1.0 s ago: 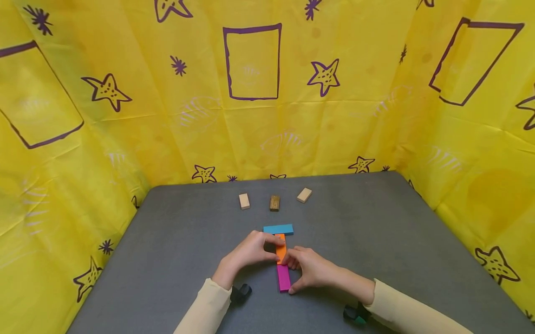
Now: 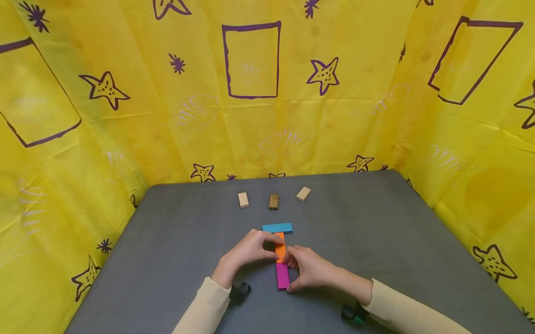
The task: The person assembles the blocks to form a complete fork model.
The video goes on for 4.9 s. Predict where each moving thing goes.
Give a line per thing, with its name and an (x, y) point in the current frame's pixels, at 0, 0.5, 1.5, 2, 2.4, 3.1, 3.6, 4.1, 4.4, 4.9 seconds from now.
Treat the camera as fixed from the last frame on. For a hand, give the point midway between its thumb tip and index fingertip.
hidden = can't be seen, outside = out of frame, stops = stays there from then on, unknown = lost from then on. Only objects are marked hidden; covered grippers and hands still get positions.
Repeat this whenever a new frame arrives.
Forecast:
right hand: (282, 280) (283, 280) (290, 250) (299, 224) (305, 207) (306, 194) stops

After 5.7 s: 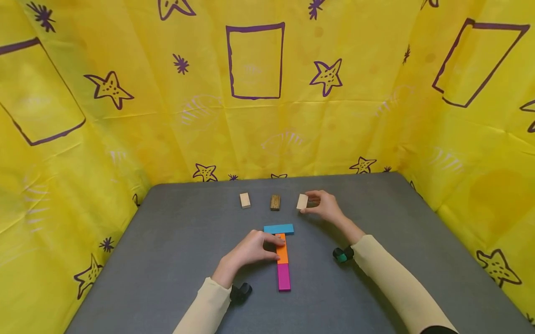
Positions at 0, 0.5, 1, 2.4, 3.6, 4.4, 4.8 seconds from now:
light wooden block: (303, 202) (297, 207) (293, 211) (292, 217) stops
right hand: (301, 204) (296, 208) (293, 213) (290, 218) stops

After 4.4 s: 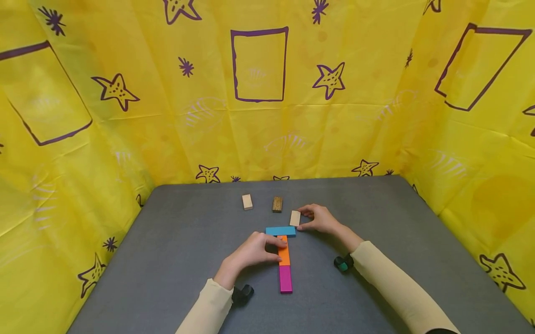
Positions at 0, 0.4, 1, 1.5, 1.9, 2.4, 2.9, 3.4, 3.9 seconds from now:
right hand: (295, 221) (295, 222) (296, 221) (296, 217) (291, 206) (281, 200) (276, 200) (275, 203) (274, 205)

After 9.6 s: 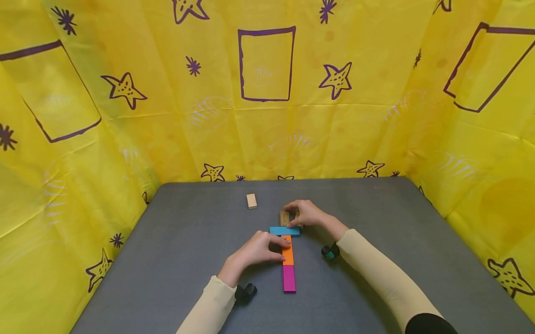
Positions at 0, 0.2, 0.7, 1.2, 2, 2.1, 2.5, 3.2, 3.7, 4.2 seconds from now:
right hand: (282, 219) (282, 220) (283, 219) (283, 219) (283, 219) (282, 219) (282, 219) (291, 213) (294, 219) (293, 223)

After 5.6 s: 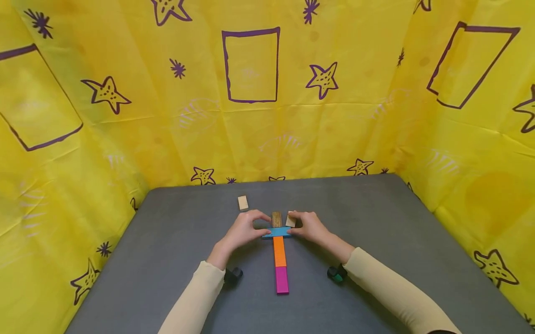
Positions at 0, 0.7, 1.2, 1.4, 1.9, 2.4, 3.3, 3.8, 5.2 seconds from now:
light wooden block: (243, 203) (243, 203) (242, 202) (243, 203) (243, 203) (243, 203) (248, 204) (252, 206) (261, 218)
left hand: (267, 229) (247, 204) (240, 202) (239, 202) unknown

